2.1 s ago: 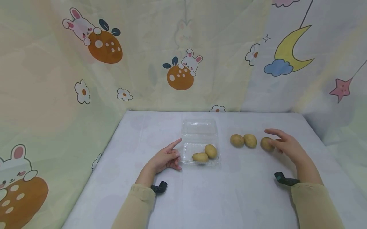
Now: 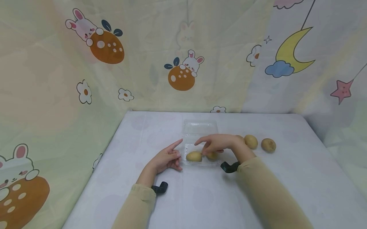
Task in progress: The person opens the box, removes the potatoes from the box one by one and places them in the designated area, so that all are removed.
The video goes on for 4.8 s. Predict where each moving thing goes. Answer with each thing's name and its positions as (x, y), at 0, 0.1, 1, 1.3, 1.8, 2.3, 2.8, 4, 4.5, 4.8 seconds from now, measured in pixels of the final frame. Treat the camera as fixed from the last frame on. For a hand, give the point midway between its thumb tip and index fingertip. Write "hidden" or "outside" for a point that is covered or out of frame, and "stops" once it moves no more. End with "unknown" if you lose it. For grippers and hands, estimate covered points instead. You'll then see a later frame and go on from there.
oblong yellow potato: (194, 156) (194, 157) (190, 157) (190, 157) (190, 157) (192, 155) (201, 148) (237, 150) (242, 155) (242, 156)
right hand: (200, 152) (199, 153) (192, 158) (190, 158) (190, 158) (191, 156) (202, 148) (241, 151) (245, 155) (245, 156)

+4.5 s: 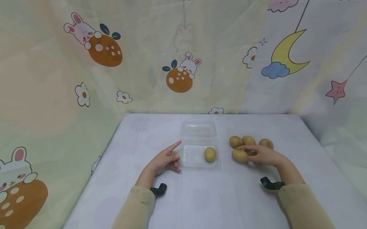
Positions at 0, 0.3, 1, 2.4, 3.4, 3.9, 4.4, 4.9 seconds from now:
round yellow potato: (210, 155) (210, 155) (210, 155) (210, 155) (204, 156) (202, 156) (195, 153) (191, 152)
right hand: (243, 155) (243, 156) (243, 158) (228, 145) (207, 149) (204, 152) (197, 153) (191, 152)

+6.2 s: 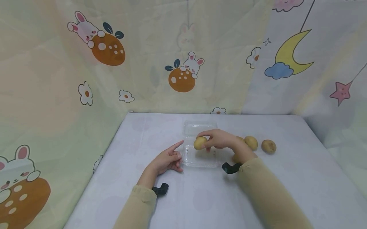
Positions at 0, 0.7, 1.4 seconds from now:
round yellow potato: (201, 143) (237, 143) (258, 155)
right hand: (200, 144) (238, 143) (261, 152)

